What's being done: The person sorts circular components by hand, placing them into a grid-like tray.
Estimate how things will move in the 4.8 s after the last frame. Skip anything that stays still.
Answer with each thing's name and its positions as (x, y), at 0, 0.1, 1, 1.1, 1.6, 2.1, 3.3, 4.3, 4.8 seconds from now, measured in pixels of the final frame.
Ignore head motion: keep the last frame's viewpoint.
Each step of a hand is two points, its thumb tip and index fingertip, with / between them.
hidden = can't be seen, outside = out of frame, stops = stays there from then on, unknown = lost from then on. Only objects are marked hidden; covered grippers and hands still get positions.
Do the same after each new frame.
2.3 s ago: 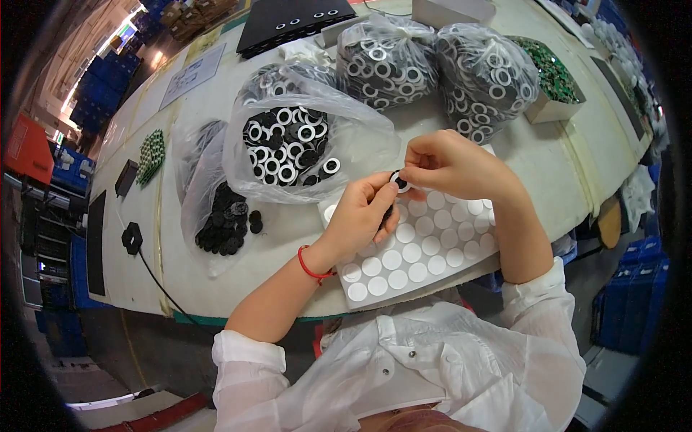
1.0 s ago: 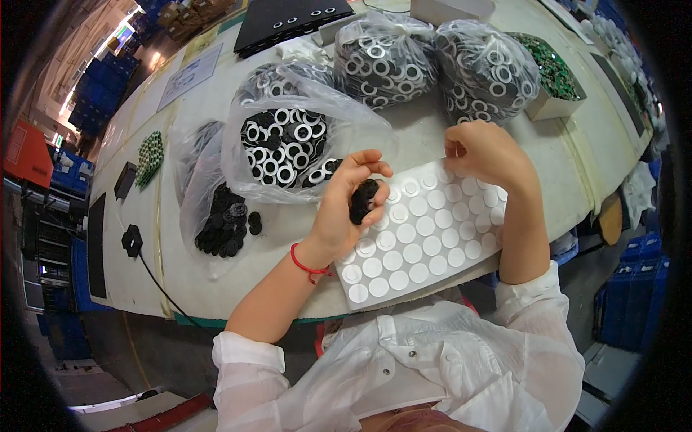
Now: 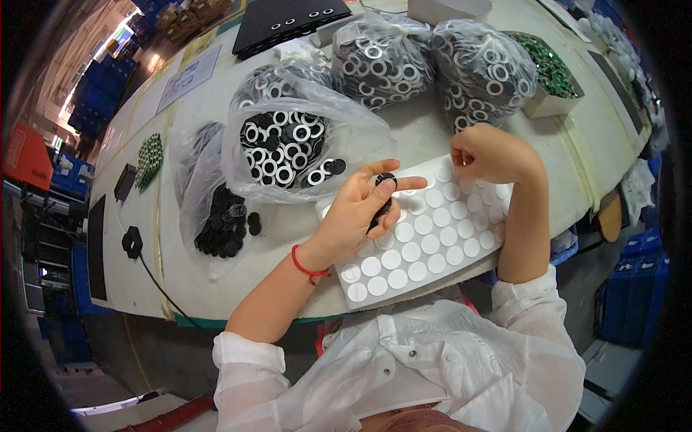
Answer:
handful of black discs: (379, 211) (380, 213) (386, 217) (383, 218) (363, 201) (372, 208) (378, 206) (383, 202) (385, 207)
black disc with white ring: (386, 181) (391, 180) (401, 184) (401, 185) (349, 150) hidden hidden hidden hidden
black disc with white ring: hidden hidden hidden hidden hidden (377, 182) (386, 175) (394, 167) (394, 169)
left hand: (391, 175)/(404, 167) (395, 177)/(410, 171) (398, 179)/(418, 193) (401, 185)/(418, 194) (354, 158)/(378, 157) (377, 174)/(382, 158) (380, 171)/(405, 172) (380, 164)/(406, 178) (389, 173)/(411, 176)
right hand: (465, 170)/(465, 164) (464, 180)/(465, 172) (413, 175)/(425, 176) (414, 174)/(424, 176) (407, 179)/(424, 170) (455, 176)/(457, 167) (441, 204)/(435, 197) (393, 156)/(400, 149) (396, 157)/(401, 147)

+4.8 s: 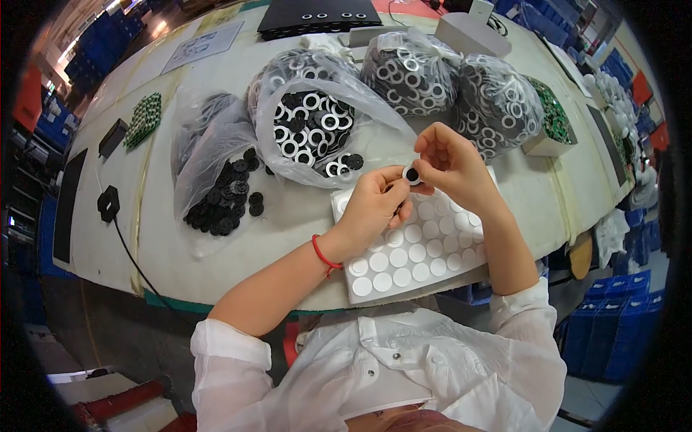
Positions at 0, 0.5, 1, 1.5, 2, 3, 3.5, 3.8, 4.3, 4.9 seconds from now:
open clear plastic bag of ringed discs: (320, 130) (320, 130) (320, 130) (320, 130) (320, 130) (320, 130) (320, 130) (320, 130) (320, 130) (318, 108)
handful of black discs: (397, 207) (377, 187) (385, 201) (383, 212) (369, 231) hidden hidden hidden (354, 199) hidden
black disc with white ring: hidden hidden (392, 180) (391, 184) (405, 197) (408, 191) (404, 192) (402, 189) hidden hidden
left hand: (407, 176)/(425, 183) (380, 147)/(397, 155) (393, 164)/(394, 153) (399, 182)/(404, 174) (409, 196)/(421, 202) (403, 189)/(416, 193) (401, 203)/(414, 184) (403, 201)/(414, 186) (348, 143)/(374, 158) (280, 142)/(278, 126)
right hand: (417, 163)/(423, 154) (414, 172)/(425, 162) (434, 207)/(428, 203) (429, 210)/(426, 202) (440, 223)/(439, 216) (412, 183)/(419, 174) (411, 183)/(419, 175) (412, 192)/(424, 181) (416, 171)/(435, 166) (402, 86)/(408, 105)

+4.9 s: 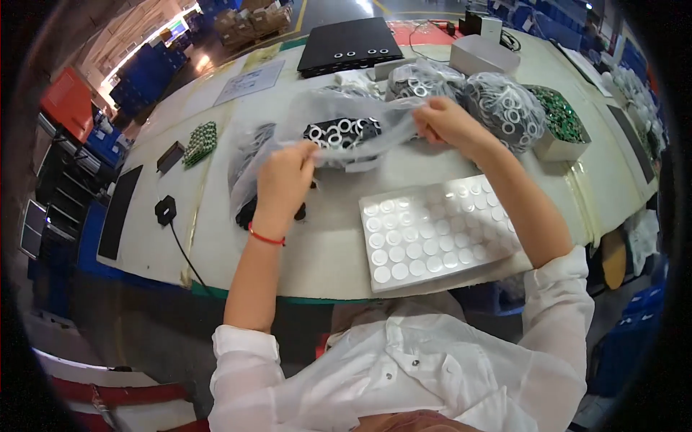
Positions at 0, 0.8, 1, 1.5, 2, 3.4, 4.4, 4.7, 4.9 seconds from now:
open clear plastic bag of ringed discs: (346, 132) (359, 142) stops
black disc with white ring: hidden hidden hidden hidden hidden (395, 184) (410, 188) stops
left hand: (317, 158)/(315, 147) (347, 191)/(344, 189) (353, 181)/(367, 185) (375, 156)/(388, 154) (396, 156)/(390, 147) (394, 173)/(400, 186) (403, 182)/(419, 188) (407, 192)/(423, 187) (410, 196)/(424, 189)
right hand: (411, 109)/(418, 124) (431, 139)/(446, 143) (422, 138)/(433, 133) (387, 211)/(388, 196) (394, 209)/(385, 188) (434, 237)/(434, 234) (412, 181)/(421, 178) stops

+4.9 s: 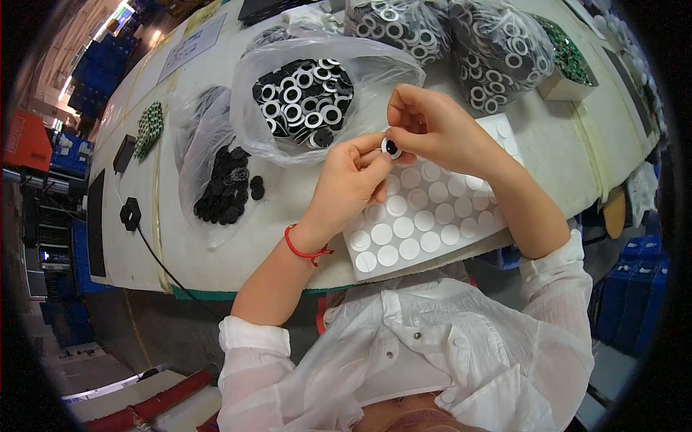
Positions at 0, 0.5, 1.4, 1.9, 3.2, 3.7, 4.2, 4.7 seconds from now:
black disc with white ring: (391, 147) (376, 134) hidden hidden hidden hidden hidden hidden
black disc with white ring: hidden hidden (385, 162) (404, 164) (409, 161) (405, 153) (405, 153) (375, 126)
left hand: (390, 157)/(407, 143) (381, 139)/(388, 128) (367, 131)/(396, 118) (404, 170)/(416, 150) (404, 163)/(417, 152) (394, 149)/(416, 147) (397, 158)/(416, 147) (379, 133)/(393, 128)
right hand: (394, 132)/(403, 129) (390, 145)/(402, 136) (389, 175)/(388, 151) (419, 175)/(430, 155) (476, 190)/(473, 184) (407, 143)/(417, 133) (407, 142)/(416, 134) (408, 158)/(422, 153)

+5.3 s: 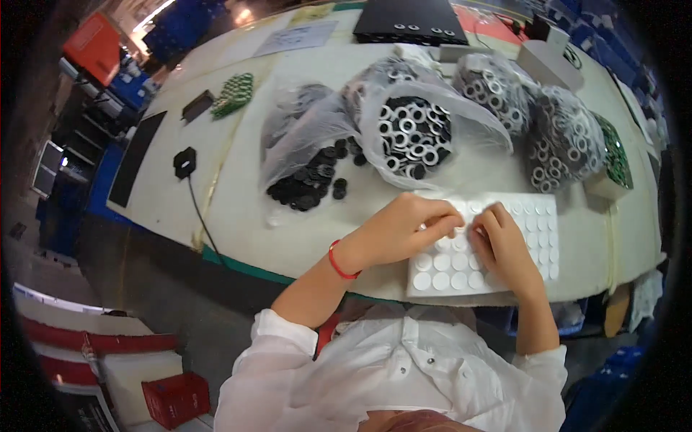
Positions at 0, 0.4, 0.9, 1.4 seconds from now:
left hand: (454, 224)/(456, 223) (345, 164)/(322, 141) (329, 134)/(322, 132) (281, 122)/(277, 127)

